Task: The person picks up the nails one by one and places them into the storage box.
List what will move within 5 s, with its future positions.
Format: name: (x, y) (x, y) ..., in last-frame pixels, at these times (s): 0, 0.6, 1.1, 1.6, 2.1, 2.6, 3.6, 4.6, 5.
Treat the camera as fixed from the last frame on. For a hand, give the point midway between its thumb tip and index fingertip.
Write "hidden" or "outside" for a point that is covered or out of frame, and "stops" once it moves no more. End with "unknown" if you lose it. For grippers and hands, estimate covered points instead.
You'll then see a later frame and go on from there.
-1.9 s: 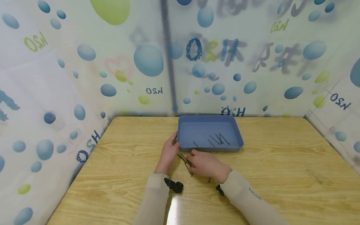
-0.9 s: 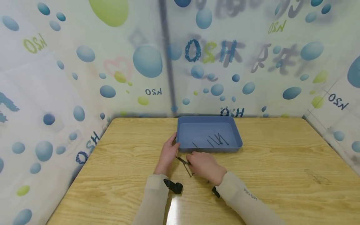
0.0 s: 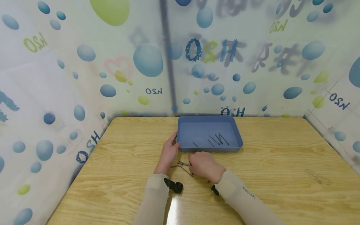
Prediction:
metal nail: (183, 163) (184, 162) (183, 159) (194, 143) (207, 132) (211, 135) stops
right hand: (189, 166) (186, 163) (180, 155) (193, 140) (203, 132) (206, 136) (208, 142) (207, 140) (199, 140)

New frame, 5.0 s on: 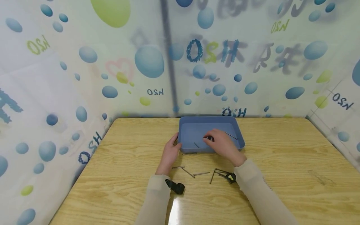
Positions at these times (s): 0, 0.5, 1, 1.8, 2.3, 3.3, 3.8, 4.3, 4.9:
metal nail: (191, 153) (191, 153) (193, 154) (195, 156) (195, 159) (196, 163) (200, 157) (207, 143) (208, 134)
right hand: (200, 141) (187, 156) (187, 160) (191, 161) (192, 162) (195, 162) (196, 160) (199, 146) (202, 138)

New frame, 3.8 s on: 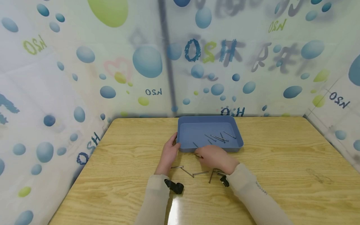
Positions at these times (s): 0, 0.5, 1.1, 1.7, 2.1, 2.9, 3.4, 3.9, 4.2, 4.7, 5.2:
metal nail: (199, 156) (205, 142) (206, 133) (206, 136) (207, 137) hidden hidden hidden hidden hidden hidden
right hand: (195, 159) (198, 145) (201, 138) (203, 141) (203, 145) (207, 148) (203, 144) (205, 139) (207, 142) (212, 163) (216, 172)

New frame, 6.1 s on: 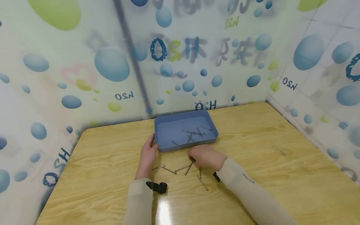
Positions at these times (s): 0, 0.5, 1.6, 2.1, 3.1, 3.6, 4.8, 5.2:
metal nail: hidden (196, 157) (187, 139) (190, 137) (185, 132) (185, 131) (181, 133) (182, 136)
right hand: (193, 162) (191, 157) (188, 138) (190, 133) (184, 132) (183, 135) (181, 140) (181, 140)

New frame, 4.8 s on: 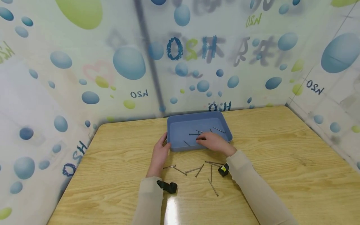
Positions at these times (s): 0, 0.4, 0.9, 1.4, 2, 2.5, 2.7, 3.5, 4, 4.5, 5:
right hand: (193, 141) (193, 140) (194, 141) (193, 140) (193, 138) (192, 140) (191, 144) (194, 157) (199, 160) stops

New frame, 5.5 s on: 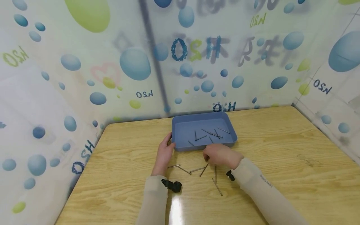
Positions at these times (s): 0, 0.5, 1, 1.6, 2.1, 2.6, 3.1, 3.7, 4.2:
metal nail: (209, 160) (211, 157) (211, 156) (212, 156) (209, 152) (208, 132) (212, 125) (210, 127) (210, 127)
right hand: (205, 161) (203, 157) (204, 152) (203, 152) (204, 147) (208, 131) (211, 128) stops

